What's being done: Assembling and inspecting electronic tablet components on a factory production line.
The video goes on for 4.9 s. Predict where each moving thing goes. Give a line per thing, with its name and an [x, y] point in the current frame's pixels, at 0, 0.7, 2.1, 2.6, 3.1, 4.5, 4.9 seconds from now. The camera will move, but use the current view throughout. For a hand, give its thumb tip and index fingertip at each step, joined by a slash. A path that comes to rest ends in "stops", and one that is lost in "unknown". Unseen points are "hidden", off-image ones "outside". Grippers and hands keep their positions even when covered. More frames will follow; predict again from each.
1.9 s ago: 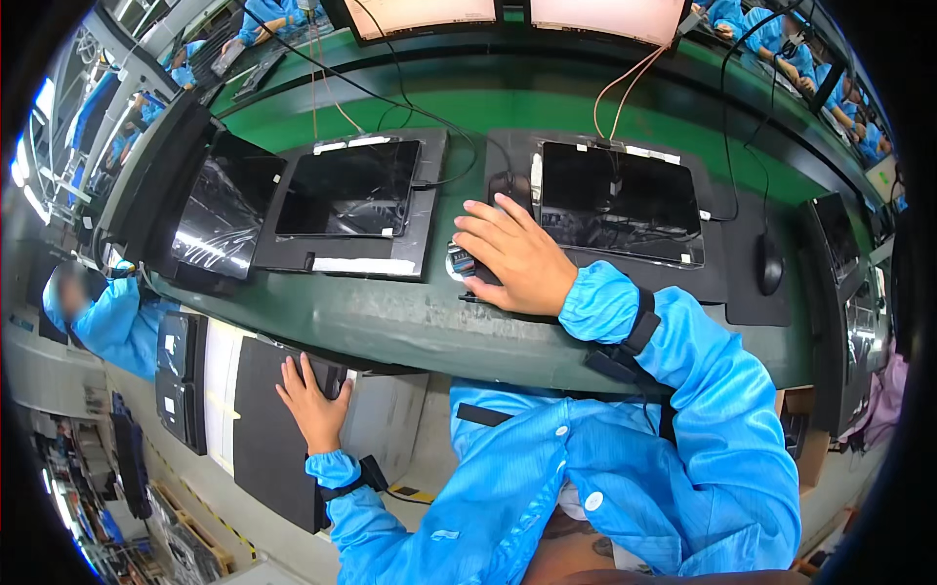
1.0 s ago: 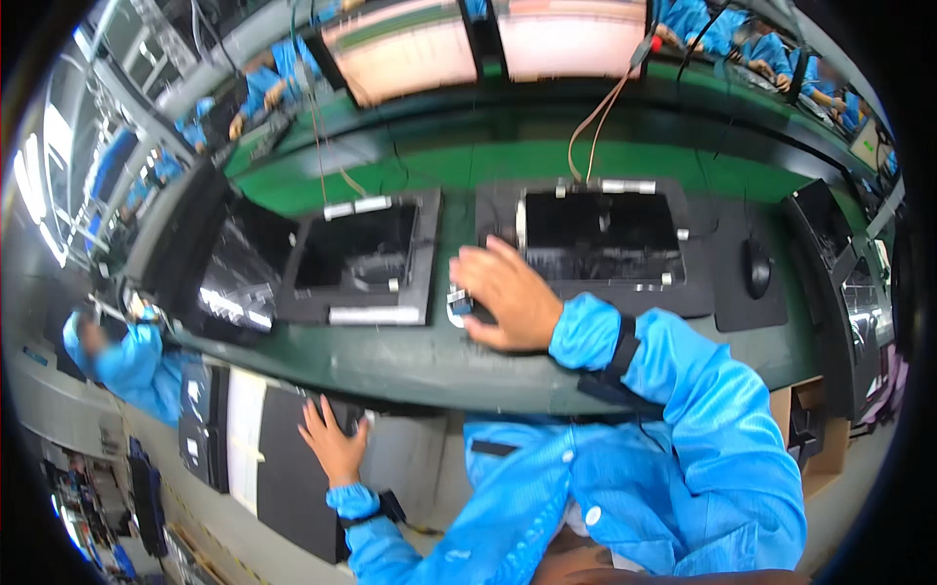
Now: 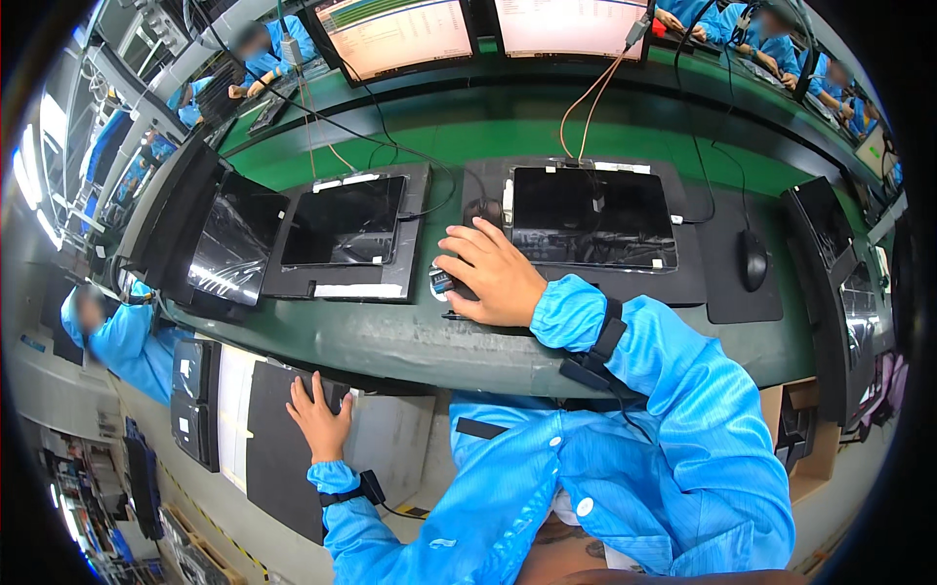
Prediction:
black tablet: [344, 222] [344, 222] [344, 228] [216, 320] [289, 414] stops
black cable with plug: [413, 216] [413, 216] [426, 206] [421, 231] [416, 261] hidden hidden
left hand: [347, 399]/[314, 374] [349, 401]/[312, 373] [395, 268]/[361, 217] [249, 363]/[241, 362] [270, 424]/[270, 415] [586, 325]/[584, 273] [625, 285]/[616, 223]
right hand: [452, 297]/[442, 262] [449, 294]/[441, 263] [422, 215]/[424, 202] [434, 228]/[412, 167] [484, 256]/[488, 192] [682, 243]/[681, 224] [665, 228]/[664, 218]

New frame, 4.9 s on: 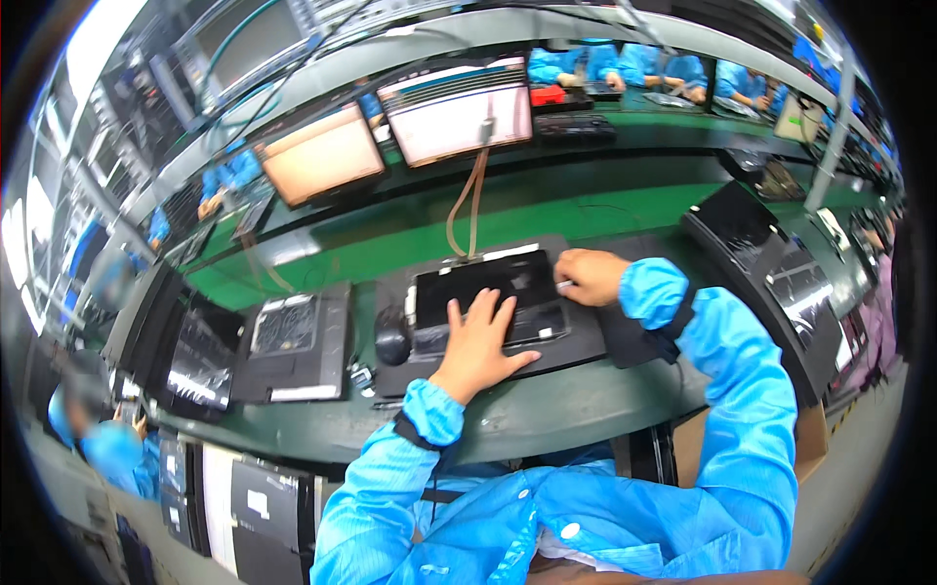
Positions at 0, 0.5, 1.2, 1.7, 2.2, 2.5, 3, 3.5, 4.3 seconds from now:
black tablet: [488, 303] [238, 458] [271, 542] hidden hidden hidden hidden [266, 560] [266, 560]
black tablet: [738, 222] [738, 222] [738, 222] [738, 222] [738, 222] [738, 222] [731, 209] [729, 214] [458, 374]
black cable with white-taped plug: [565, 284] [562, 373] stops
left hand: [530, 352]/[511, 301] [255, 476]/[245, 462] [257, 509]/[248, 509] [505, 423]/[504, 413] [501, 425]/[502, 416] [501, 424]/[502, 416] [500, 422]/[501, 413] [530, 413]/[533, 398] [427, 395]/[425, 370]
right hand: [564, 291]/[564, 282] [538, 345]/[517, 309] [628, 293]/[645, 260] [644, 303]/[657, 279] [647, 297]/[657, 275] [649, 298]/[661, 277] [709, 255]/[734, 218] [719, 244]/[740, 213] [569, 377]/[555, 339]

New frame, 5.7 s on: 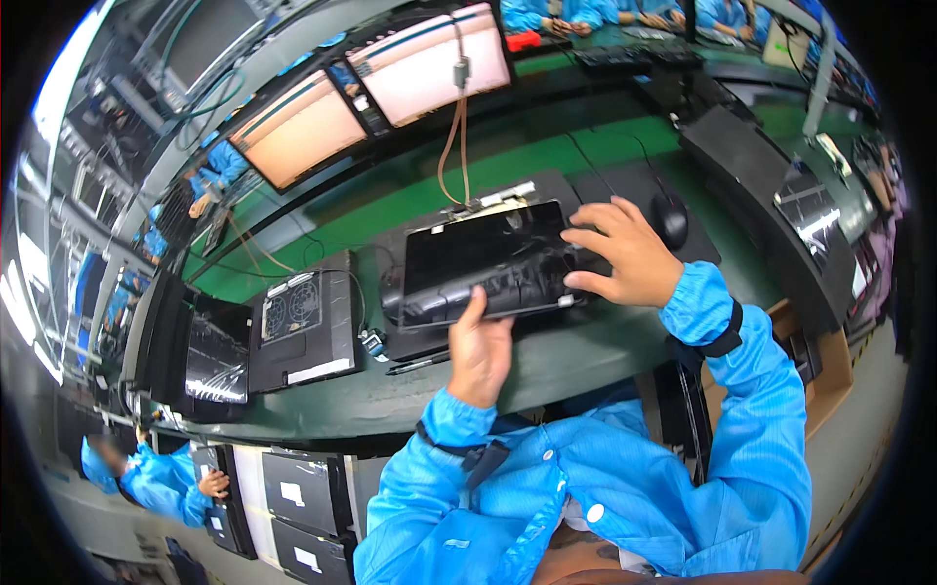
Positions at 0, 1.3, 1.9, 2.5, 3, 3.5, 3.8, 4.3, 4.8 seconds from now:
black tablet: [488, 265] [491, 243] stops
black tablet: [808, 214] [808, 214] [794, 203] [315, 362] [284, 408] [294, 389] [300, 380] [288, 328] [292, 327]
black cable with plug: hidden hidden hidden hidden [357, 321] [338, 357] [347, 352] [341, 300] [341, 304]
black cable with white-taped plug: [574, 252] [568, 221] stops
left hand: [473, 287]/[483, 275] [477, 302]/[425, 260] [539, 323]/[528, 291] [339, 399]/[330, 375] [299, 443]/[293, 424] [305, 430]/[297, 411] [308, 417]/[304, 399] [290, 343]/[299, 332] [322, 364]/[280, 358]
right hand: [576, 278]/[572, 236] [562, 278]/[553, 254] [767, 223]/[773, 208] [421, 327]/[397, 309] [365, 325]/[363, 313] [345, 365]/[339, 351] [352, 358]/[350, 348] [343, 351]/[330, 309] [352, 353]/[342, 317]

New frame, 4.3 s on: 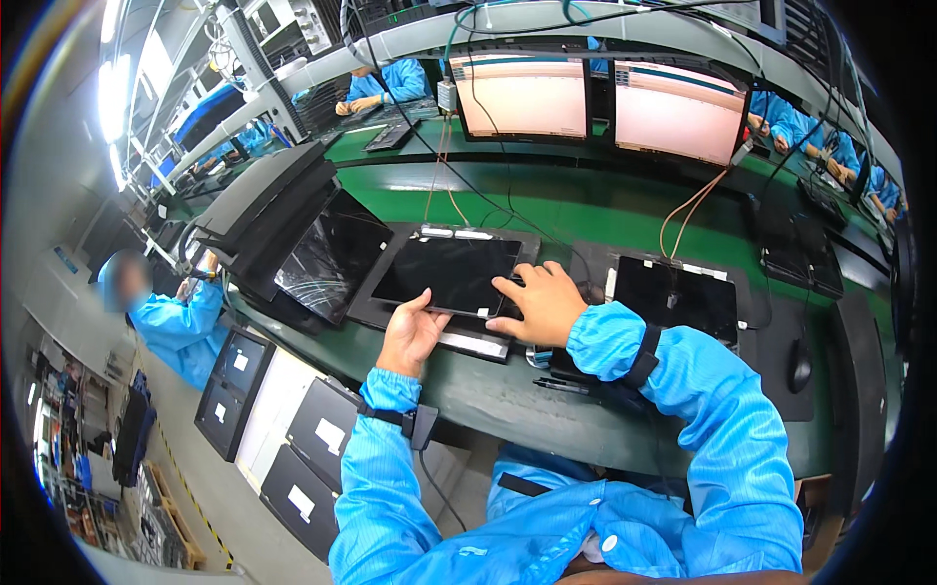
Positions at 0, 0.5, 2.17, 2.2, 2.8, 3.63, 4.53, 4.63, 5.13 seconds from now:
black tablet: [447, 275] [443, 274] [492, 273] stops
black foam tray: [864, 388] [864, 388] outside outside outside hidden hidden hidden hidden
black foam tray with two tablets: [798, 246] [798, 246] [798, 246] [798, 246] [798, 246] [713, 237] [768, 235] [798, 233] [871, 381]
left hand: [425, 287]/[438, 281] [444, 324]/[402, 295] [657, 434]/[668, 422] [657, 432]/[669, 420] [663, 452]/[675, 444] [655, 464]/[664, 457] [649, 450]/[657, 447] [646, 448]/[656, 445] [657, 446]/[664, 445]
right hand: [492, 329]/[497, 280] [487, 331]/[492, 291] outside outside outside [773, 245]/[787, 265] [832, 273]/[827, 275] [851, 286]/[847, 289] unknown

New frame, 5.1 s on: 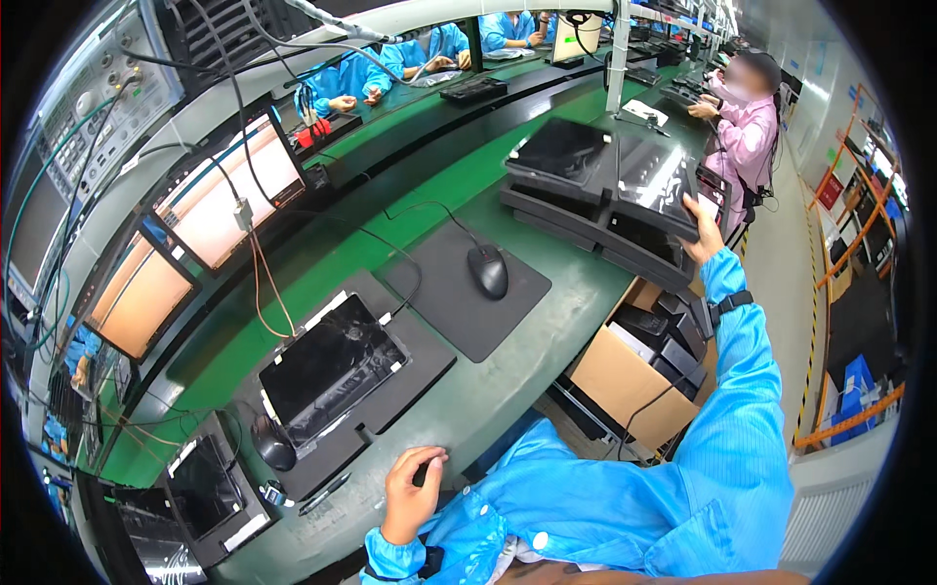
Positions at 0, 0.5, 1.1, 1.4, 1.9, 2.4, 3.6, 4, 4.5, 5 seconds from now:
black foam tray with two tablets: [606, 168] [600, 188] stops
black cable with white-taped plug: [387, 317] [387, 317] [387, 317] [387, 317] [387, 317] [396, 317] [411, 319] [407, 323] [406, 330] [405, 332]
left hand: [436, 460]/[439, 453] [451, 455]/[449, 453] [411, 440]/[412, 434] [417, 453]/[418, 448] [400, 442]/[380, 423] [387, 389]/[342, 365] [392, 404]/[343, 376] [388, 405]/[340, 377] unknown
right hand: [681, 195]/[674, 195] [546, 293]/[544, 275] [431, 474]/[419, 468] [429, 484]/[410, 476] [405, 319]/[397, 307] [399, 324]/[397, 315] [413, 316]/[417, 327] [412, 325]/[408, 319] [413, 334]/[411, 331] [413, 334]/[409, 330]

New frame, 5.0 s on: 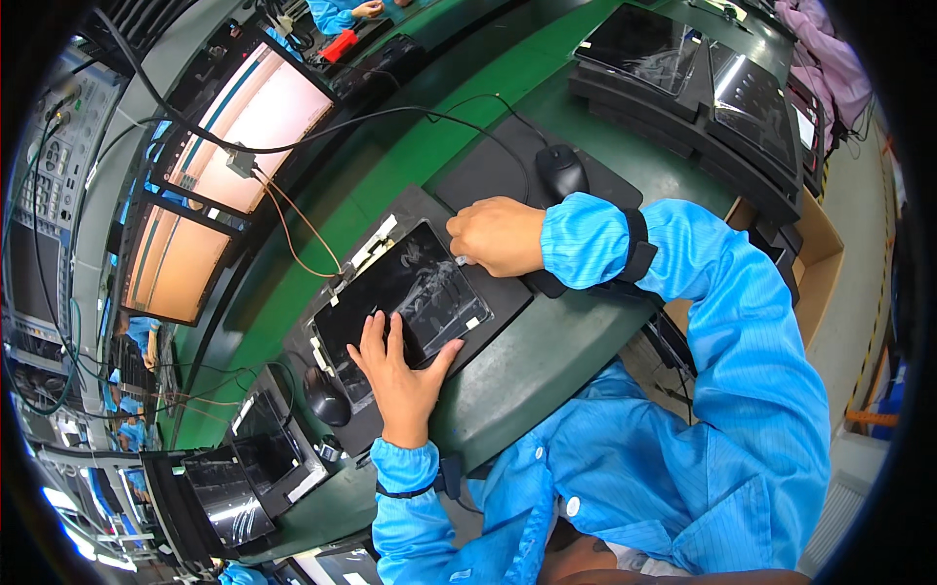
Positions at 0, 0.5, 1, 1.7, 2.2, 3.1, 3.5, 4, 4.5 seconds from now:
black tablet: [400, 313] [396, 315] [391, 316] [380, 314] [376, 320] [369, 330] [371, 335] [358, 355] [358, 355]
black pen: [371, 457] [371, 457] [371, 457] [371, 457] [371, 457] [371, 457] [371, 457] [371, 457] [381, 435]
left hand: [451, 345]/[395, 315] [460, 341]/[396, 315] [468, 330]/[399, 309] [452, 324]/[394, 311] [457, 322]/[406, 305] [454, 312]/[405, 293] [457, 306]/[409, 289] [452, 324]/[406, 307] outside
right hand: [473, 259]/[469, 254] [476, 314]/[442, 258] [498, 307]/[452, 247] [486, 295]/[440, 249] [467, 282]/[439, 247] [473, 202]/[469, 202] [475, 187]/[473, 186] [438, 312]/[427, 308] [418, 414]/[409, 406]

